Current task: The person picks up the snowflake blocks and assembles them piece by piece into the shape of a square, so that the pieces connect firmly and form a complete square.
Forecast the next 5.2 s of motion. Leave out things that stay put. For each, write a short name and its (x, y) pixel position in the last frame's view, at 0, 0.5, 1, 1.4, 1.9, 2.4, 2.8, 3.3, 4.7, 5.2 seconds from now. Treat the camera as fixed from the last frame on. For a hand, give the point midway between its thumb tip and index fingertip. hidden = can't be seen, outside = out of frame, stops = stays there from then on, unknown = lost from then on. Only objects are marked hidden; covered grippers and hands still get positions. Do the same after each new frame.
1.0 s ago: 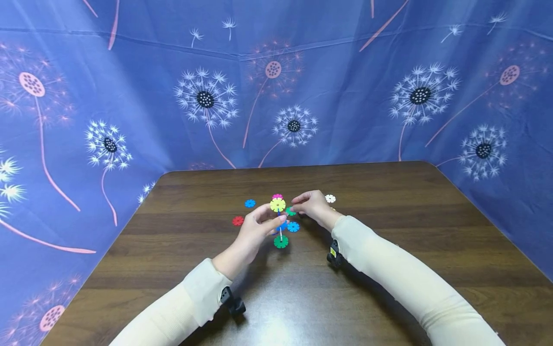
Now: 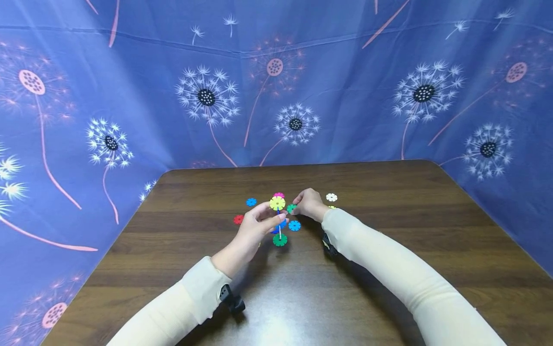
green snowflake block: (291, 209) (293, 206) (294, 198) (295, 200) (295, 206) (294, 207) (294, 207) (293, 207) (293, 204) (289, 203)
left hand: (288, 213) (289, 211) (289, 205) stops
right hand: (298, 211) (299, 209) (300, 198) (300, 202) (300, 207) (300, 208) (298, 210) (298, 207) (294, 205) (306, 196)

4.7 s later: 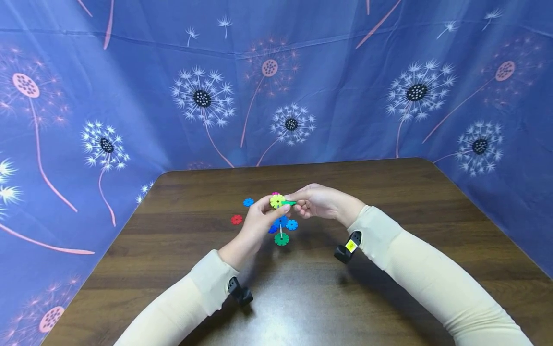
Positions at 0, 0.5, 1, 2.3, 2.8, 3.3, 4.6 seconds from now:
right hand: (291, 204) (302, 195) (308, 197) (312, 208) (315, 206) (315, 198) (306, 199)

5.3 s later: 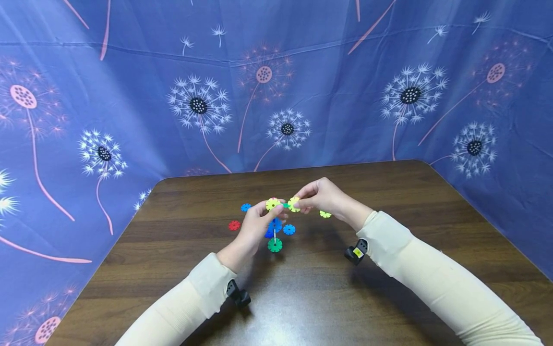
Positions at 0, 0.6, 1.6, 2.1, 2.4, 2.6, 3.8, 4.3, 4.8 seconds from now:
green snowflake block: (285, 206) (284, 207) (281, 206) (279, 206) (280, 208) (277, 206) stops
right hand: (299, 205) (299, 206) (297, 206) (309, 188) (317, 184) (317, 184) (291, 225) (293, 229) (291, 232)

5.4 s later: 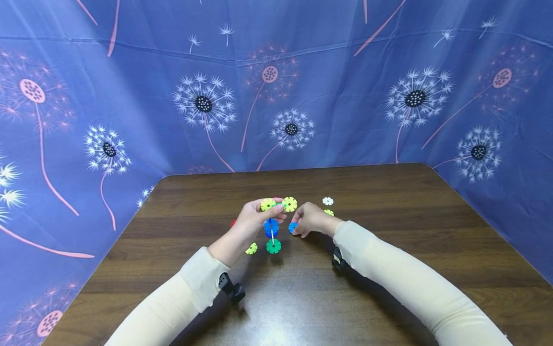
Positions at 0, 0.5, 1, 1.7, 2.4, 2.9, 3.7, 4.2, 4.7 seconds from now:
light blue snowflake block: (294, 228) (301, 214) (303, 208) (303, 207) (300, 204) (300, 204) (301, 206) (299, 205) (295, 203)
right hand: (299, 232) (304, 220) (306, 211) (307, 208) (303, 204) (302, 205) (303, 208) (303, 207) (312, 198)

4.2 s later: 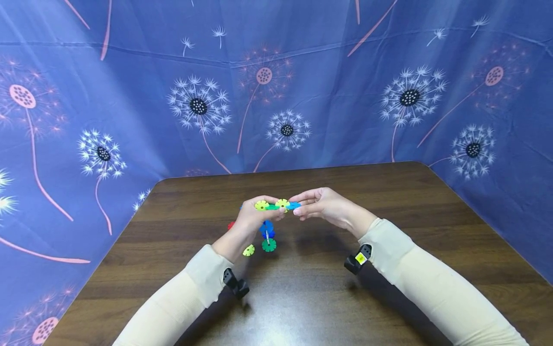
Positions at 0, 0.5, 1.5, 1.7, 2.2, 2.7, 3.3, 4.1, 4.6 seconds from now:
yellow snowflake block: (324, 215) (324, 215) (324, 215) (325, 215) (323, 214) (323, 208) (321, 200) (313, 202) (309, 203)
right hand: (298, 207) (308, 199) (324, 207) (327, 211) (329, 217) (328, 211) (326, 203) (319, 204) (316, 206)

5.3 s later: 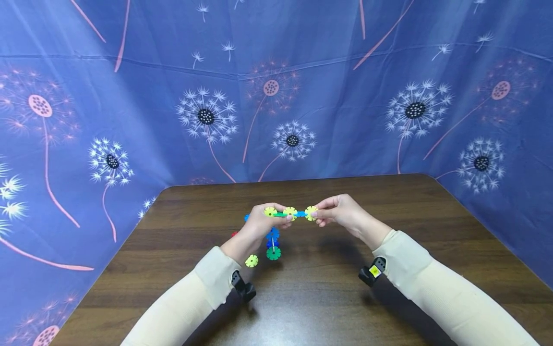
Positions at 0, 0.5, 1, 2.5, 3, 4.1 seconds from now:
multicolored snowflake block assembly: (272, 235) (274, 234) (274, 234) (285, 248) (287, 251) (276, 252)
green snowflake block: (280, 214) (282, 214) (282, 212) (279, 235) (276, 236) (260, 240)
yellow snowflake block: (290, 212) (292, 212) (292, 210) (285, 226) (282, 228) (264, 231)
light blue snowflake block: (301, 214) (302, 214) (302, 212) (293, 216) (287, 216) (266, 219)
yellow snowflake block: (311, 213) (311, 213) (311, 212) (297, 208) (290, 208) (267, 208)
left hand: (296, 216) (297, 216) (298, 214) (302, 216) (296, 216) (273, 217)
right hand: (318, 215) (317, 216) (318, 213) (302, 209) (300, 207) (290, 222)

